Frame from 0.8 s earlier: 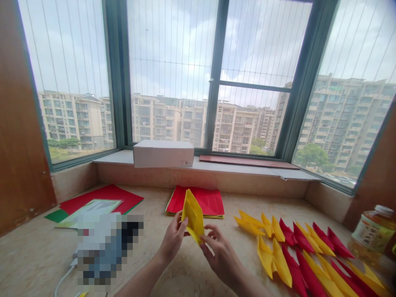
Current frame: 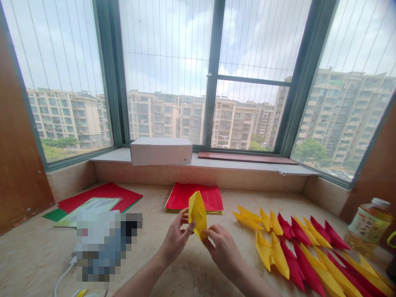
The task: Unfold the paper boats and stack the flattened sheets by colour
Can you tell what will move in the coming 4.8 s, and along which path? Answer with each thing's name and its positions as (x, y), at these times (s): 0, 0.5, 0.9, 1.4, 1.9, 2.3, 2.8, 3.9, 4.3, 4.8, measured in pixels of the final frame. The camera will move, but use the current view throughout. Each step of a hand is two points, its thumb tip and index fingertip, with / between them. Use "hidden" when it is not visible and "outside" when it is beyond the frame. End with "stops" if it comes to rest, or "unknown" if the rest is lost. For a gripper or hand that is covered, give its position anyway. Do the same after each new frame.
large yellow paper boat: (197, 214) (199, 216) (201, 218) (195, 212) (200, 215) (199, 215) (198, 214) (190, 219) (195, 220) (196, 215)
left hand: (195, 221)/(193, 212) (197, 224)/(194, 213) (201, 229)/(196, 214) (195, 221)/(190, 210) (197, 226)/(193, 212) (197, 225)/(193, 212) (195, 221)/(190, 210) (190, 219)/(190, 211) (199, 228)/(193, 210) (188, 215)/(195, 215)
right hand: (205, 239)/(201, 238) (208, 237)/(204, 239) (213, 238)/(206, 236) (210, 236)/(204, 230) (209, 235)/(209, 240) (209, 236)/(208, 241) (211, 233)/(209, 237) (195, 257)/(197, 258) (206, 240)/(199, 230) (208, 229)/(207, 221)

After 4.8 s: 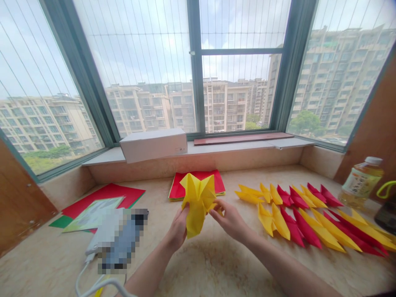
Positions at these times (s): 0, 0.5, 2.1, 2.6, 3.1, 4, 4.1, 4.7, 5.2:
large yellow paper boat: (198, 200) (199, 204) (216, 225) (215, 229) (221, 211) (212, 223) (213, 222) (206, 212) (213, 191)
left hand: (190, 201)/(198, 200) (187, 201)/(194, 200) (202, 213)/(205, 219) (202, 219)/(205, 226) (191, 204)/(194, 210) (179, 195)/(184, 191) (179, 195)/(184, 190) (172, 194)/(177, 190) (186, 200)/(185, 193)
right hand: (211, 211)/(209, 204) (216, 209)/(217, 218) (235, 192)/(226, 200) (228, 202)/(221, 194) (242, 185)/(236, 187) (241, 185)/(234, 187) (240, 185)/(235, 189) (235, 196)/(231, 193) (241, 185)/(238, 183)

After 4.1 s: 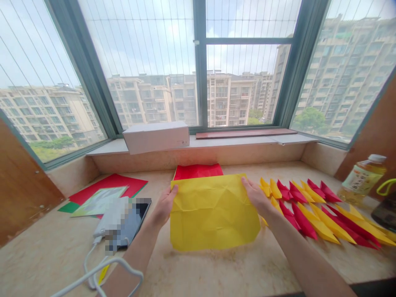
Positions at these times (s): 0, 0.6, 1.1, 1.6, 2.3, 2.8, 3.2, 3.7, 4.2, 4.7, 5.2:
large yellow paper boat: (213, 212) (206, 202) (214, 183) (199, 176) (206, 170) (201, 174) (199, 176) stops
left hand: (181, 186)/(186, 182) (174, 184)/(178, 181) (188, 191)/(186, 184) (171, 184)/(168, 179) (178, 187)/(179, 184) (172, 188)/(171, 184) (185, 182)/(184, 176) (190, 183)/(194, 177) (195, 177)/(195, 172) stops
right hand: (241, 178)/(235, 182) (235, 188)/(232, 185) (242, 178)/(239, 176) (233, 186)/(231, 190) (237, 181)/(235, 186) (227, 186)/(225, 189) (218, 180)/(218, 184) (199, 176)/(201, 170) (196, 178)/(199, 173) (197, 175)/(202, 172) (201, 174)/(205, 169)

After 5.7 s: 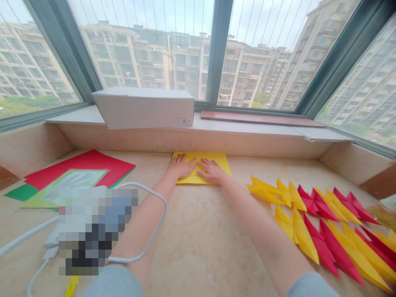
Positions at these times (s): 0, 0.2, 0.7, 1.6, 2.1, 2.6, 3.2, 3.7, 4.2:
large yellow paper boat: (199, 167) (200, 165) (199, 166) (202, 196) stops
small golden-yellow paper boat: (266, 191) (266, 191) (266, 191) (266, 191) (259, 192) (219, 207) (210, 223) (212, 212) (224, 217)
left hand: (195, 164)/(195, 157) (195, 164)/(195, 158) (193, 167)/(192, 159) (197, 192)/(200, 194) (204, 217)/(211, 210) (215, 230)/(216, 200) (207, 215)/(214, 206) (203, 211)/(210, 206) (206, 222)/(213, 209)
right hand: (197, 170)/(197, 162) (196, 173)/(196, 163) (196, 173)/(195, 163) (261, 192)/(258, 190) (267, 197)/(259, 198) (218, 244)/(201, 237) (227, 227)/(218, 219) (236, 222)/(229, 208) (253, 211)/(248, 190)

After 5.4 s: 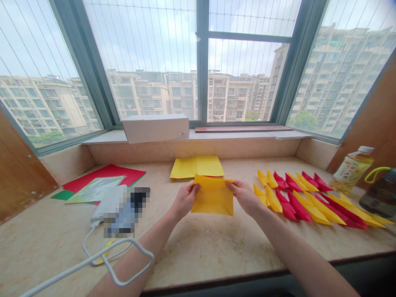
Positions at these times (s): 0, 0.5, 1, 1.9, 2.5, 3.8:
small golden-yellow paper boat: (213, 196) (212, 196) (207, 186) (211, 181) (208, 195) (201, 221)
small golden-yellow paper boat: (268, 197) (268, 197) (268, 197) (268, 197) (268, 197) (214, 185)
left hand: (202, 185)/(206, 186) (202, 184)/(206, 183) (193, 178)/(198, 177) (197, 181)/(202, 181) (192, 181)/(188, 172) (213, 196)/(215, 183)
right hand: (226, 183)/(220, 182) (228, 180)/(222, 184) (229, 180)/(220, 185) (223, 187)/(217, 187) (219, 198)/(212, 190) (217, 200)/(211, 198)

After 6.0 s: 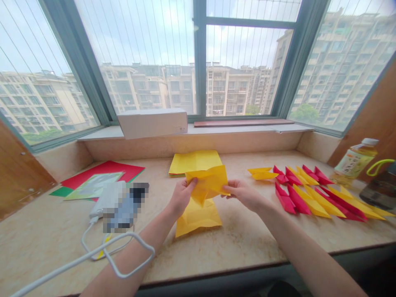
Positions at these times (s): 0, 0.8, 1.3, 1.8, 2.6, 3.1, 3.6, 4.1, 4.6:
small golden-yellow paper boat: (207, 183) (210, 179) (214, 200) (210, 192) (198, 215) (193, 216) (198, 213) stops
small golden-yellow paper boat: (262, 174) (262, 174) (262, 174) (262, 174) (262, 174) (262, 174) (262, 174) (265, 171) (245, 163)
left hand: (199, 179)/(202, 176) (197, 177)/(201, 175) (207, 189)/(212, 185) (201, 181)/(204, 178) (199, 191)/(205, 190) (196, 193)/(203, 190) (199, 198)/(203, 198) (211, 222)/(214, 203) (209, 192)/(211, 183)
right hand: (221, 187)/(216, 189) (229, 175)/(224, 175) (225, 184)/(219, 179) (224, 183)/(216, 183) (207, 206)/(202, 200) (200, 223)/(193, 208) (225, 180)/(222, 178) (255, 178)/(259, 176) (241, 173)/(238, 173)

